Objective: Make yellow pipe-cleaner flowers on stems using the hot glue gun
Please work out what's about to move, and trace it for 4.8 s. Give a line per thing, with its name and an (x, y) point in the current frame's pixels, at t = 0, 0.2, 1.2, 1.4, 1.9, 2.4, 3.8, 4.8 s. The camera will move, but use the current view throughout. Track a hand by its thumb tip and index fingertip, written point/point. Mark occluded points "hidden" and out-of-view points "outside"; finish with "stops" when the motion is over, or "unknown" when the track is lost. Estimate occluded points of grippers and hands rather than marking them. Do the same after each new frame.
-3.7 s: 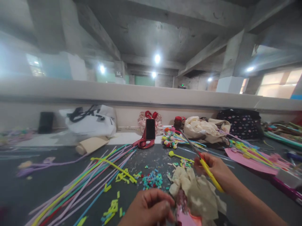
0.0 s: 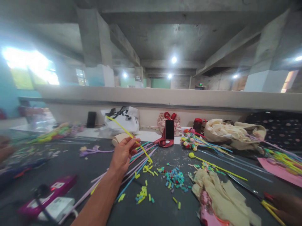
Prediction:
yellow pipe cleaner: (132, 136) (147, 147) outside outside outside (170, 209) hidden hidden
pink hot glue gun: (209, 213) (209, 213) (209, 213) (209, 213) (209, 213) (209, 213) (213, 223) (239, 206)
left hand: (137, 139)/(136, 139) (146, 146)/(146, 144) outside outside (208, 218)/(207, 224) (188, 175)/(186, 181) (172, 196)/(182, 201) (195, 190)/(199, 175)

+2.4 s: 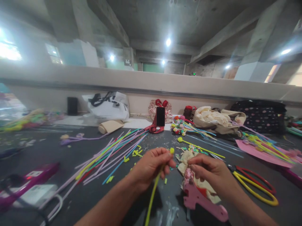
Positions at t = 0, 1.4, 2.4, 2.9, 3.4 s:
yellow pipe cleaner: (155, 186) hidden hidden hidden (144, 183)
pink hot glue gun: (195, 195) (192, 193) (214, 178) (245, 167) (236, 171)
crumpled beige cloth: (196, 176) (196, 176) (199, 176) (205, 185) (198, 184)
left hand: (173, 156)/(172, 162) (159, 175)/(168, 179) (180, 169)/(185, 156) (180, 167)/(185, 169) (169, 145)/(170, 143)
right hand: (190, 168)/(187, 169) (206, 203)/(202, 198) (214, 184)/(207, 182) (242, 171)/(229, 177) (238, 177)/(221, 183)

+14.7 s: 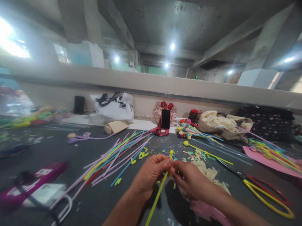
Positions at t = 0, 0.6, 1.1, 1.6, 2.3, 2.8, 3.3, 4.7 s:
yellow pipe cleaner: (159, 190) (183, 195) (186, 196) (189, 200) (185, 199) (183, 204) (180, 205) (185, 198)
left hand: (174, 160)/(173, 169) (191, 175)/(189, 183) (195, 177)/(192, 187) (198, 181)/(195, 195) (193, 181)/(193, 193) (193, 192)/(198, 204) (192, 193)/(196, 204) (195, 184)/(195, 199)
right hand: (176, 176)/(173, 178) (200, 182)/(198, 181) (193, 181)/(194, 184) (197, 185)/(195, 187) (198, 184)/(198, 190) (205, 179)/(203, 183) (203, 185)/(201, 188) (202, 183)/(194, 171)

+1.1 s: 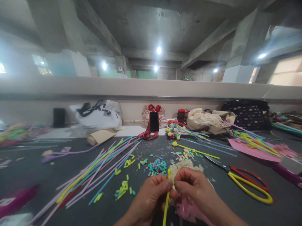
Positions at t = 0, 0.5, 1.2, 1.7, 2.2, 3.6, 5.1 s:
yellow pipe cleaner: (167, 203) (169, 206) (166, 206) (164, 212) (160, 213) (165, 205) (169, 210)
left hand: (174, 180)/(173, 192) (177, 184)/(175, 199) (175, 185)/(175, 197) (176, 196)/(180, 208) (175, 197)/(178, 209) (176, 188)/(175, 204) (171, 179)/(174, 185)
right hand: (174, 184)/(176, 187) (177, 188)/(177, 191) (179, 187)/(179, 194) (186, 180)/(184, 185) (183, 187)/(182, 191) (182, 186)/(175, 174) (166, 193)/(173, 210)

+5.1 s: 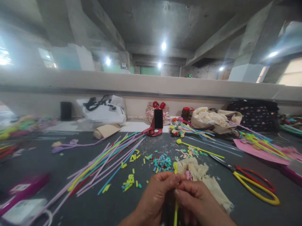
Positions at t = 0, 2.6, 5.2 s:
yellow pipe cleaner: (176, 204) (159, 185) (171, 187)
left hand: (179, 175)/(181, 181) (168, 169)/(168, 176) (179, 171)/(175, 179)

